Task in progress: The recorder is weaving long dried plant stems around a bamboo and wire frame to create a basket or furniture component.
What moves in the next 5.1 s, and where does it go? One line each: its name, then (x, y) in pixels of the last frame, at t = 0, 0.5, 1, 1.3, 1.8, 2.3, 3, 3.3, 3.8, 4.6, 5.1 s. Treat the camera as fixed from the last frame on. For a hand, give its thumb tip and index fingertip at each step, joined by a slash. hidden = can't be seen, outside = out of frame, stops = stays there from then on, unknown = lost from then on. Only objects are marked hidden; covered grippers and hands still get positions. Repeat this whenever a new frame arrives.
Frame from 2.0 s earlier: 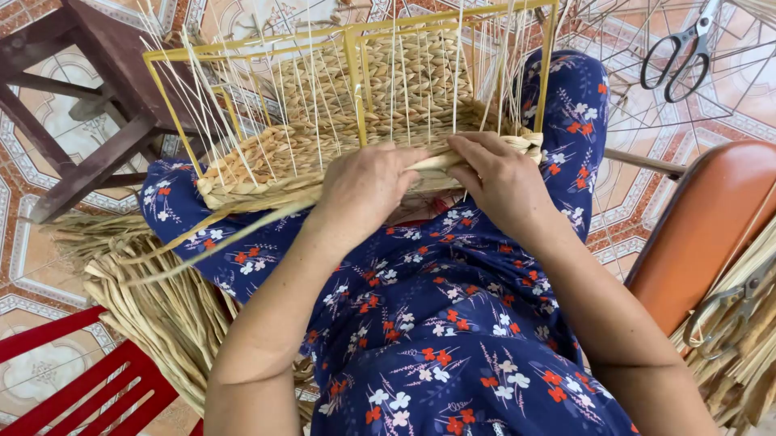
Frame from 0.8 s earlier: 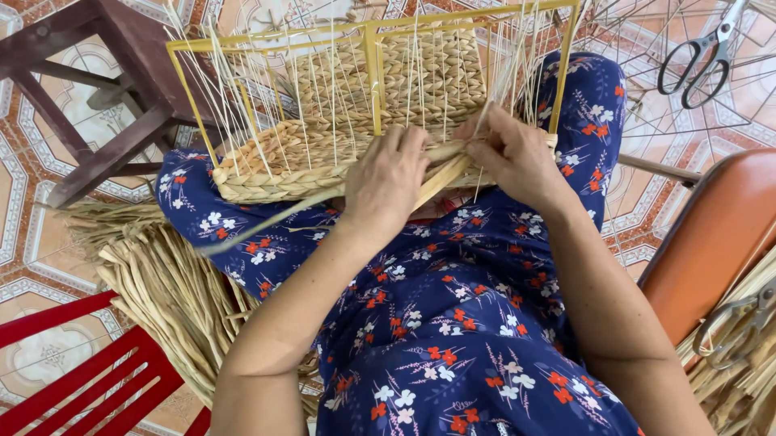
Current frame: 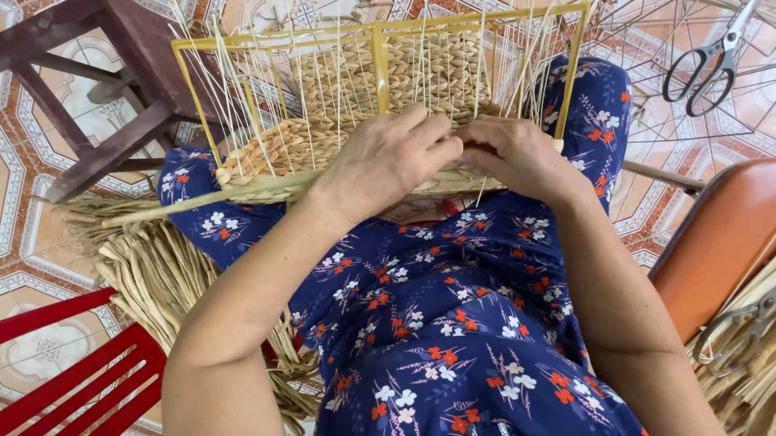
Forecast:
long pale greenish dried stem: (218, 197) (213, 215) (251, 242) (276, 274) (383, 210) (387, 191) (394, 164) (396, 152) (384, 152) (382, 216) (228, 174)
golden tan dried stem: (409, 171) (348, 176) (352, 108) (342, 153) (271, 188) (292, 203) (297, 222) (350, 194) (268, 245) (251, 182) (191, 214)
left hand: (446, 154)/(448, 150) (491, 218)/(494, 188) (452, 134)/(452, 126) (462, 180)/(471, 173) (368, 187)/(380, 171) (406, 181)/(414, 151) (417, 162)/(414, 168) (382, 143)/(381, 169) (437, 152)/(440, 137) (397, 172)/(365, 140) (386, 167)/(381, 150)
right hand: (463, 160)/(468, 149) (475, 137)/(472, 120) (478, 134)/(484, 122) (461, 136)/(459, 126) (458, 141)/(463, 137) (445, 178)/(437, 140) (438, 159)/(437, 152) (437, 166)/(438, 145) (455, 141)/(451, 128) (435, 141)/(436, 124) (412, 158)/(415, 142)

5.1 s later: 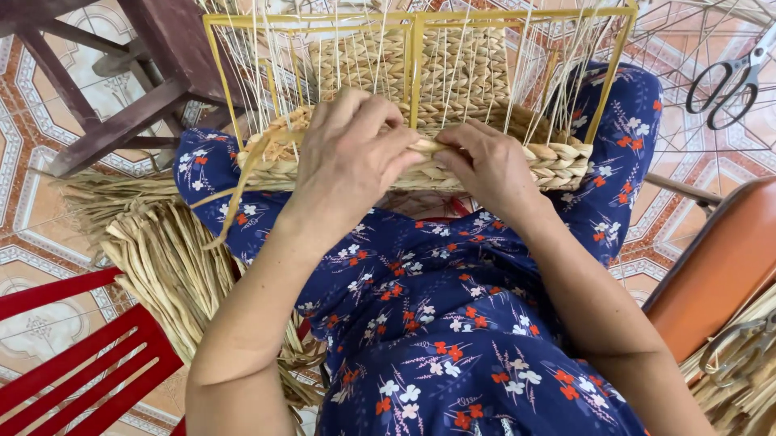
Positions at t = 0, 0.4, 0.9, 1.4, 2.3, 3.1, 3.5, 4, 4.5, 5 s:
woven basket with yellow frame: (415, 101) (414, 97) (415, 108) (415, 108) (413, 106) (415, 108) (420, 109) (451, 115) (455, 105) (452, 101)
long pale greenish dried stem: (257, 157) (338, 45) (285, 200) (254, 209) (265, 159) (281, 206) (324, 212) (359, 236) (318, 220) (346, 230)
golden tan dried stem: (218, 195) (272, 198) (280, 238) (385, 168) (393, 61) (417, 75) (301, 157) (338, 194) (333, 181) (324, 169)
left hand: (418, 160)/(414, 143) (461, 112)/(458, 123) (435, 164)/(428, 109) (359, 181)/(350, 179) (431, 174)/(416, 162) (401, 134)/(393, 117) (239, 156)/(215, 129) (297, 198)/(272, 170) (420, 207)/(416, 194) (443, 166)/(436, 153)
right hand: (439, 154)/(443, 137) (463, 139)/(466, 127) (443, 156)/(445, 152) (439, 145)/(444, 140) (429, 140)/(433, 127) (431, 145)/(420, 124) (630, 122)/(643, 97) (647, 109)/(655, 86) (642, 101)/(650, 77) (599, 121)/(602, 97)

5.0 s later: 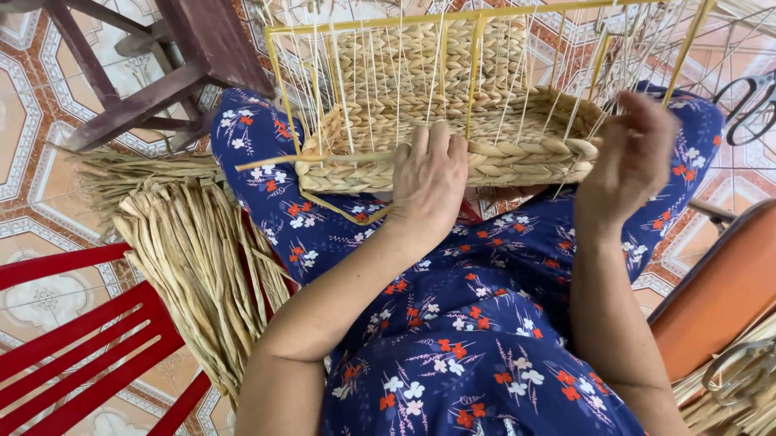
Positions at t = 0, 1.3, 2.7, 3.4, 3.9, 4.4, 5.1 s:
woven basket with yellow frame: (473, 97) (467, 101) (470, 97) (469, 101) (467, 96) (464, 96) (454, 103)
long pale greenish dried stem: (358, 220) (378, 137) (410, 78) (395, 151) (393, 94) (251, 289) (264, 144)
golden tan dried stem: (339, 157) (415, 163) (412, 157) (439, 99) (461, 52) (376, 184) (271, 170)
left hand: (459, 161)/(453, 148) (412, 185)/(391, 136) (400, 165)/(398, 144) (385, 159)/(384, 144) (435, 115)/(430, 118) (363, 170)/(349, 166) (395, 162)/(375, 151)
right hand: (620, 124)/(626, 99) (451, 144)/(454, 136) (448, 152)/(443, 141) (426, 156)/(425, 138) (451, 131)/(449, 123) (423, 142)/(423, 137) (403, 144)/(405, 132)

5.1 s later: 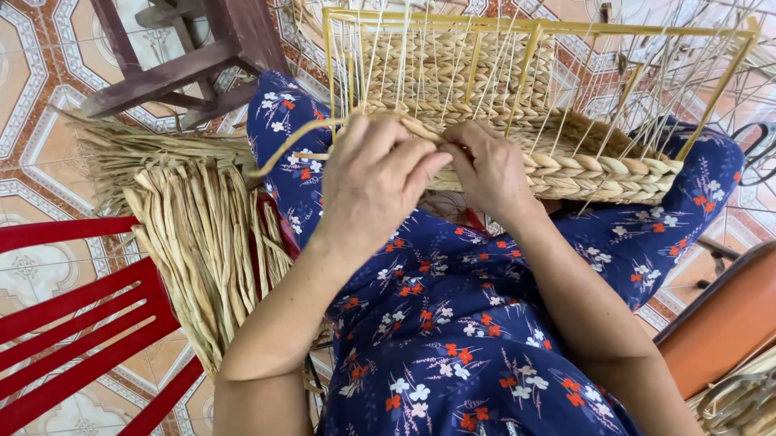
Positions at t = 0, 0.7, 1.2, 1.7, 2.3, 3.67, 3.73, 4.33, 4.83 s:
woven basket with yellow frame: (509, 111) (511, 111) (508, 114) (500, 119) (502, 120) (472, 117) (472, 117) (470, 112) (475, 111)
long pale greenish dried stem: (303, 131) (396, 80) (289, 140) (254, 135) (272, 142) (301, 215) stops
golden tan dried stem: (313, 156) (330, 198) (320, 199) (367, 146) (427, 79) (319, 174) stops
long yellowish dried stem: hidden hidden hidden hidden hidden hidden hidden (210, 229) (164, 180)
left hand: (449, 161)/(429, 148) (440, 164)/(437, 126) (415, 193)/(412, 141) (409, 157)/(385, 135) (413, 130)/(409, 132) (225, 170)/(221, 173) (220, 169)/(220, 171) (192, 142)/(201, 154) (61, 103)/(81, 114)
right hand: (445, 146)/(449, 135) (444, 149)/(440, 137) (441, 135)/(447, 120) (415, 151)/(419, 142) (430, 144)/(430, 136) (465, 141)/(456, 133) (465, 141)/(457, 133) (456, 138)/(447, 132) (458, 138)/(448, 132)

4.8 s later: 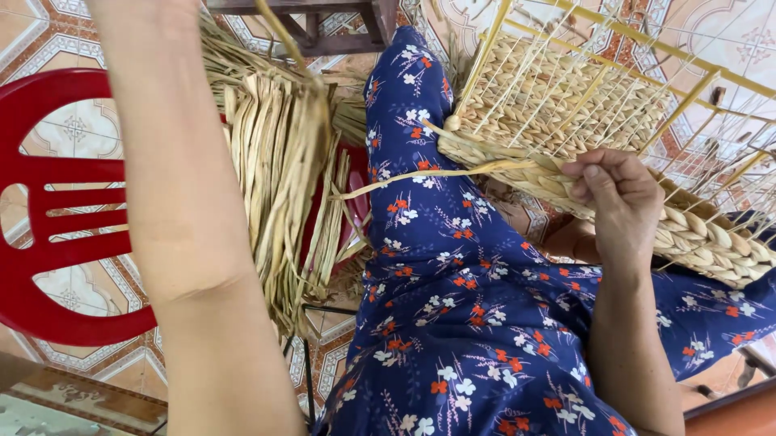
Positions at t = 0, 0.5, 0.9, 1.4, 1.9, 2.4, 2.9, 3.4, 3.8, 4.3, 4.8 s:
woven basket with yellow frame: (624, 145) (634, 168) (642, 172) (646, 173) (643, 172) (654, 171) (646, 171) stops
long pale greenish dried stem: (422, 173) (398, 187) (380, 198) (365, 203) (415, 205) (377, 106) (657, 147) (489, 154) (393, 130) (388, 129) (382, 128)
golden tan dried stem: (461, 142) (452, 136) (446, 132) (445, 130) (449, 135) hidden hidden hidden hidden hidden hidden
long yellowish dried stem: (313, 91) (354, 90) (399, 152) (403, 144) (405, 143) (380, 130) (395, 146) (476, 172) (394, 145) (405, 76) (469, 47)
left hand: outside (552, 165)/(547, 155) (531, 164)/(522, 157) (528, 172)/(522, 163) (527, 172)/(535, 158) (514, 147)/(504, 137) (550, 130)/(537, 139) (480, 150)/(468, 131) (477, 160)/(492, 140) (521, 162)/(509, 142) (516, 95)/(514, 110)
right hand: (592, 164)/(585, 156) (558, 162)/(566, 137) (551, 185)/(561, 183) (549, 180)/(556, 173) (560, 152)/(562, 150) (515, 164)/(524, 151) (544, 152)/(542, 141) (524, 154)/(530, 137) (551, 139)/(554, 125) (501, 149)/(510, 140) (524, 140)/(529, 136)

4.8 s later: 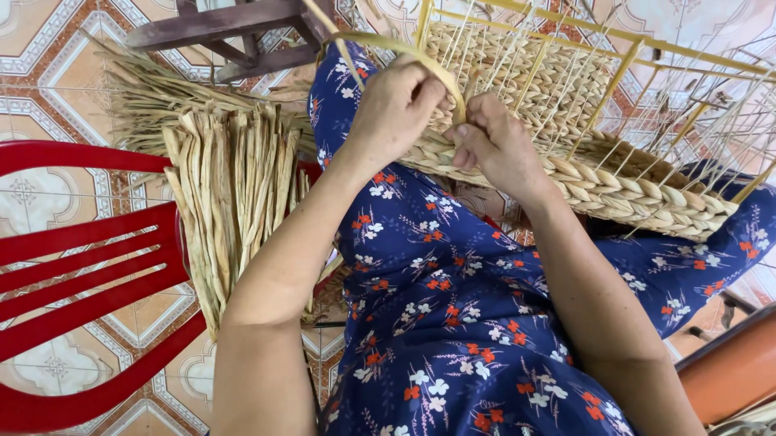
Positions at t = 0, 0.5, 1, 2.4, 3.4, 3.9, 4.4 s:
woven basket with yellow frame: (582, 133) (583, 135) (576, 132) (571, 135) (548, 125) (548, 125) (560, 130)
long pale greenish dried stem: (317, 141) (309, 141) (310, 143) (514, 44) (328, 127) stops
long yellowish dried stem: (388, 44) (309, 130) (313, 135) (323, 161) (348, 164) stops
flat pale dried stem: hidden hidden hidden hidden hidden (172, 141) (17, 111)
left hand: (443, 85)/(445, 99) (424, 137)/(415, 98) (402, 157)/(414, 133) (423, 116)/(422, 123) (228, 139)/(230, 139) (140, 89)/(145, 93) (260, 46)/(237, 24)
right hand: (461, 127)/(465, 122) (443, 140)/(441, 132) (448, 124)/(453, 112) (436, 119)/(439, 114) (456, 115)/(452, 92) (468, 117)/(459, 112) (429, 125)/(434, 98)

